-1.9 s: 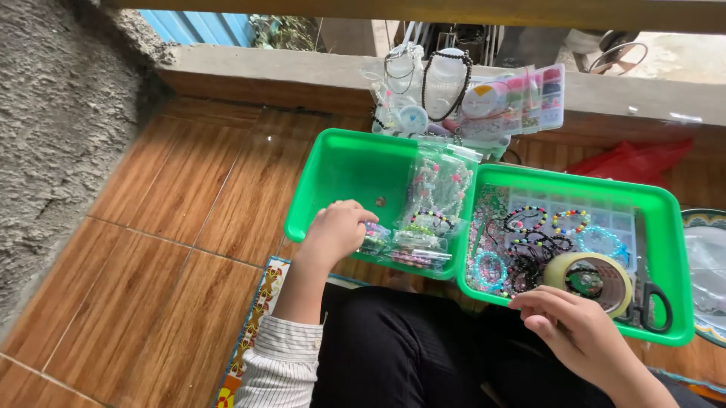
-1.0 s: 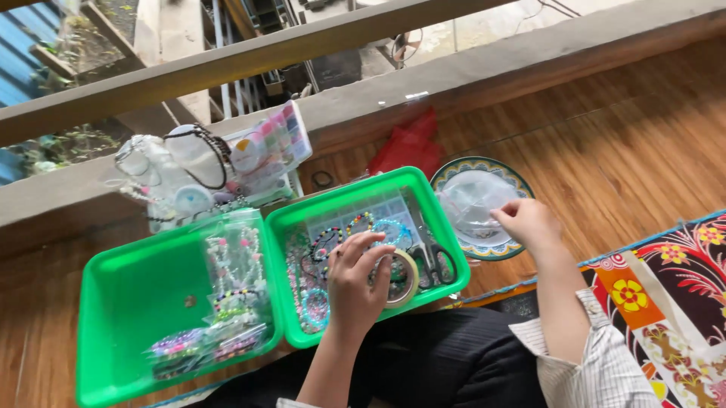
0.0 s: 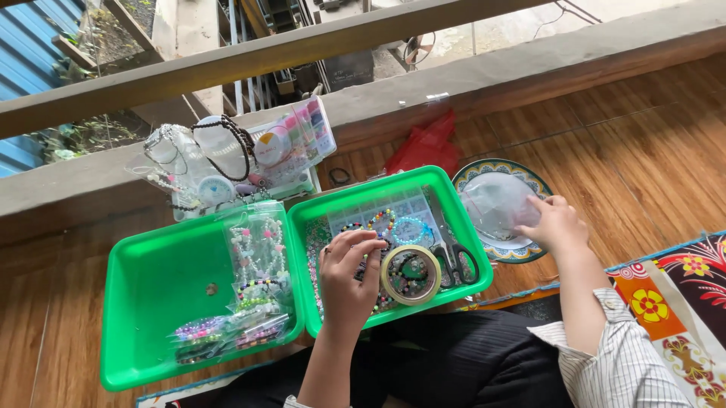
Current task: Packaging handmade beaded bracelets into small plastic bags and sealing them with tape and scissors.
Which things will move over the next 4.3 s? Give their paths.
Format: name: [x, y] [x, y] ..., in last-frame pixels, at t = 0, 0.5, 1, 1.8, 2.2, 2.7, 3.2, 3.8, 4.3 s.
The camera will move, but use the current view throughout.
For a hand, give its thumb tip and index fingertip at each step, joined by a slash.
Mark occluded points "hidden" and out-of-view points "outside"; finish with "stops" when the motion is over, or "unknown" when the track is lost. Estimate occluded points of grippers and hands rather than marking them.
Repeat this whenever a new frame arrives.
small clear plastic bag: hidden hidden hidden [526, 215] [541, 202] [344, 296] [282, 323] [301, 346] [334, 352]
black cord bracelet with multicolored beads: hidden hidden hidden hidden hidden hidden hidden [346, 260] [373, 290]
clear zip bag with red stripe: [507, 209] [514, 211] [500, 214] [508, 224] [520, 227] [505, 242] stops
left hand: [378, 248]/[387, 245] [370, 248]/[374, 244] [368, 250]/[372, 245] [368, 252]/[369, 246] [367, 251]/[370, 246] [352, 308]/[346, 281] [292, 306]/[299, 301] [299, 304]/[292, 318] [330, 307]/[347, 306]
right hand: [518, 229]/[529, 201] [547, 206]/[555, 187] [507, 235]/[510, 237] [534, 202]/[527, 209] [566, 192]/[562, 192] [361, 300]/[359, 282] [364, 243]/[352, 240] [351, 265]/[369, 269] [379, 254]/[360, 274]

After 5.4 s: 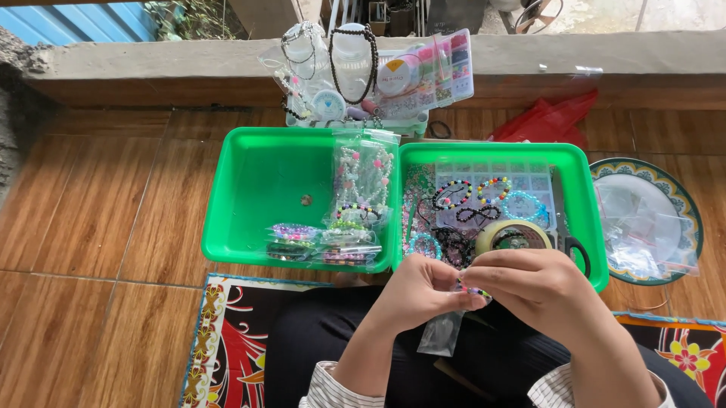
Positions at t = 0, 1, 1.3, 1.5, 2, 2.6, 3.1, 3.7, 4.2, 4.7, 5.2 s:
small clear plastic bag: [445, 323] [433, 318] [431, 316] [433, 317] [434, 319] [442, 311] [444, 317] [447, 305] [458, 300] [469, 279] [469, 284]
black cord bracelet with multicolored beads: [476, 291] [465, 284] [458, 294] [460, 296] [431, 323] [440, 315] [444, 322] [448, 310] [458, 306] [469, 279] [467, 285]
left hand: [480, 300]/[470, 300] [464, 290]/[478, 291] [463, 285]/[482, 282] [465, 285]/[477, 299] [465, 311]/[478, 312] [461, 290]/[482, 280] [462, 287]/[479, 307] [452, 269]/[480, 260] [470, 281]/[490, 250] [486, 296]/[497, 277] [487, 307]/[497, 281]
right hand: [486, 295]/[469, 282] [497, 295]/[477, 272] [484, 296]/[446, 278] [491, 288]/[476, 272] [481, 319]/[439, 256] [492, 308]/[472, 268] [477, 296]/[467, 284] [467, 293]/[462, 281] [466, 300]/[466, 286] [501, 286]/[503, 268] [500, 302]/[500, 288]

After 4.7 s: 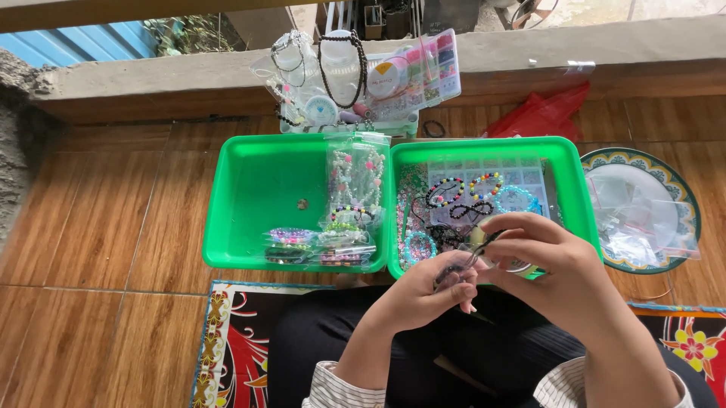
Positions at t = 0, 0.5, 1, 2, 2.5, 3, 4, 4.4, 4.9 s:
small clear plastic bag: [456, 273] [457, 278] [464, 279] [471, 278] [451, 279] [441, 291] hidden hidden [434, 300]
black cord bracelet with multicolored beads: [456, 273] [454, 279] [459, 282] [466, 283] [451, 285] [441, 295] hidden hidden [431, 303]
left hand: [473, 289]/[484, 269] [475, 299]/[484, 273] [471, 291]/[487, 275] [470, 285]/[493, 272] [453, 252]/[450, 244] [437, 255]/[448, 256] [452, 266]/[448, 266] [431, 248]/[434, 252] [409, 234]/[417, 236]
right hand: [487, 278]/[487, 260] [486, 294]/[485, 280] [502, 291]/[492, 271] [504, 284]/[507, 271] [470, 259]/[461, 230] [476, 268]/[461, 259] [465, 351]/[456, 355] [430, 325]/[434, 318] [466, 314]/[452, 311]

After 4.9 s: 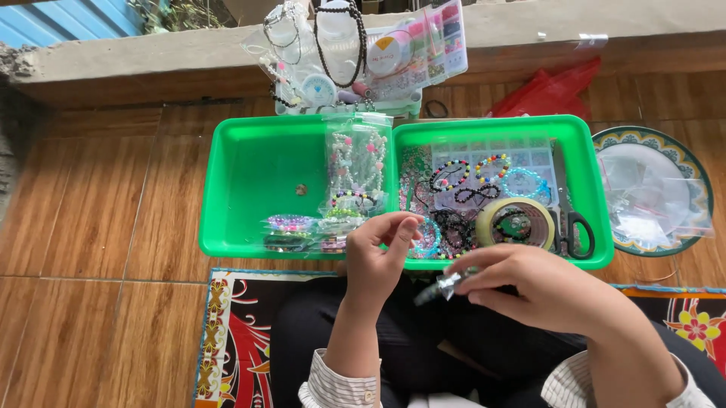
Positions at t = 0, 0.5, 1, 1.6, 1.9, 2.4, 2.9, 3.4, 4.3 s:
roll of clear tape: [515, 227] [528, 218] [540, 220] [521, 218] [531, 214] [527, 223] [513, 250] [513, 238] [526, 248]
small clear plastic bag: [441, 287] [440, 255] [439, 224] stops
black cord bracelet with multicolored beads: [438, 290] hidden hidden hidden [437, 230] stops
left hand: [413, 219]/[421, 221] [471, 239]/[476, 221] [508, 256]/[499, 207] [498, 248]/[505, 232] [508, 266]/[514, 268] [485, 259]/[502, 230] [499, 322]/[459, 255] [512, 277]/[492, 297] [506, 272]/[490, 237]
right hand: [474, 299]/[458, 297] [501, 260]/[504, 240] [546, 264]/[534, 248] [523, 262]/[515, 249] [528, 270]/[521, 252] [515, 282]/[510, 268] [518, 286]/[510, 273] [490, 295]/[482, 268] [503, 299]/[505, 289]

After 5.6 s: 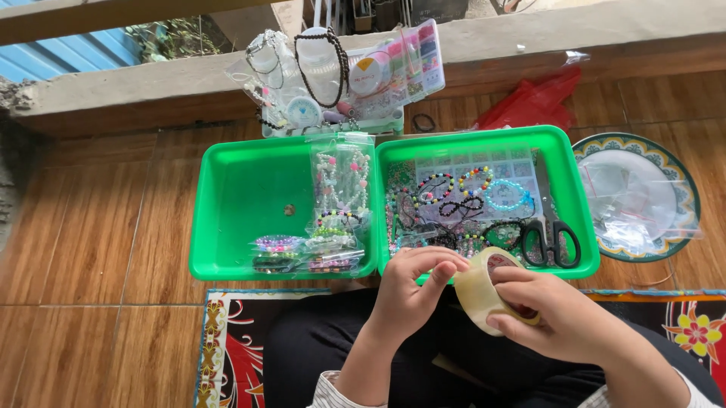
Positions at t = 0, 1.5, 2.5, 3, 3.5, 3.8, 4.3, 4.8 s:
roll of clear tape: [495, 290] [485, 295] [483, 281] [489, 274] [479, 268] [470, 273] [501, 265] [504, 239]
left hand: [458, 266]/[464, 273] [456, 281]/[447, 284] [465, 308]/[458, 264] [462, 295]/[459, 279] [448, 282]/[447, 278] [434, 284]/[435, 248] [473, 301]/[471, 301] [474, 276]/[473, 266]
right hand: [494, 324]/[508, 322] [487, 333]/[495, 329] [484, 321]/[498, 316] [485, 315]/[500, 307] [476, 308]/[486, 300] [477, 320]/[481, 308] [546, 282]/[523, 275] [523, 208]/[504, 212]

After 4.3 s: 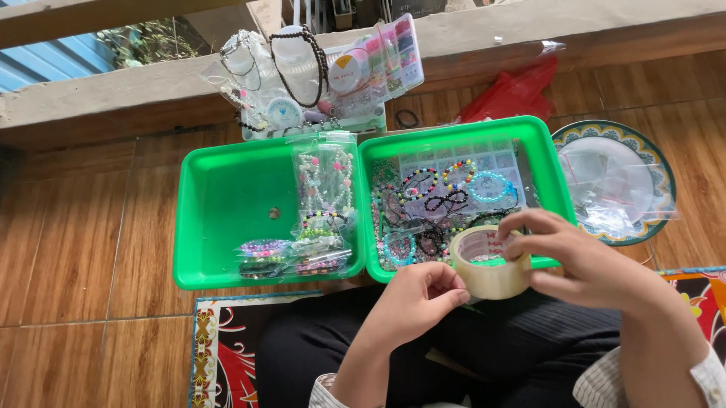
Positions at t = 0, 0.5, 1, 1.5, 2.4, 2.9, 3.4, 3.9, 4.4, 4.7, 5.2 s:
roll of clear tape: [490, 262] [493, 236] [488, 228] [495, 234] [496, 233] [495, 234] [499, 236] [494, 239] [521, 231] [508, 250] [491, 254]
black-handled scissors: [529, 198] [529, 198] [546, 225] [625, 319] [568, 295] [563, 300] [578, 307] [586, 249] [615, 190] [573, 193] [573, 210]
cut piece of clear tape: hidden hidden hidden hidden hidden hidden [479, 286] [486, 289] [461, 263] [473, 258] [457, 243]
left hand: [463, 298]/[461, 298] [465, 273]/[463, 263] [465, 270]/[476, 260] [468, 269]/[475, 275] [472, 274]/[476, 282] [471, 274]/[476, 283] [477, 289]/[479, 299] [481, 291]/[485, 288] [466, 268]/[464, 256] [470, 263]/[483, 256] [459, 255]/[458, 244]
right hand: [535, 278]/[512, 271] [512, 204]/[493, 208] [521, 236]/[542, 220] [677, 357]/[565, 323] [571, 311]/[524, 321] [561, 317]/[523, 324] [564, 326]/[539, 330] [517, 249]/[519, 214] [532, 216]/[549, 196] [507, 237]/[514, 209] [507, 237]/[516, 212]

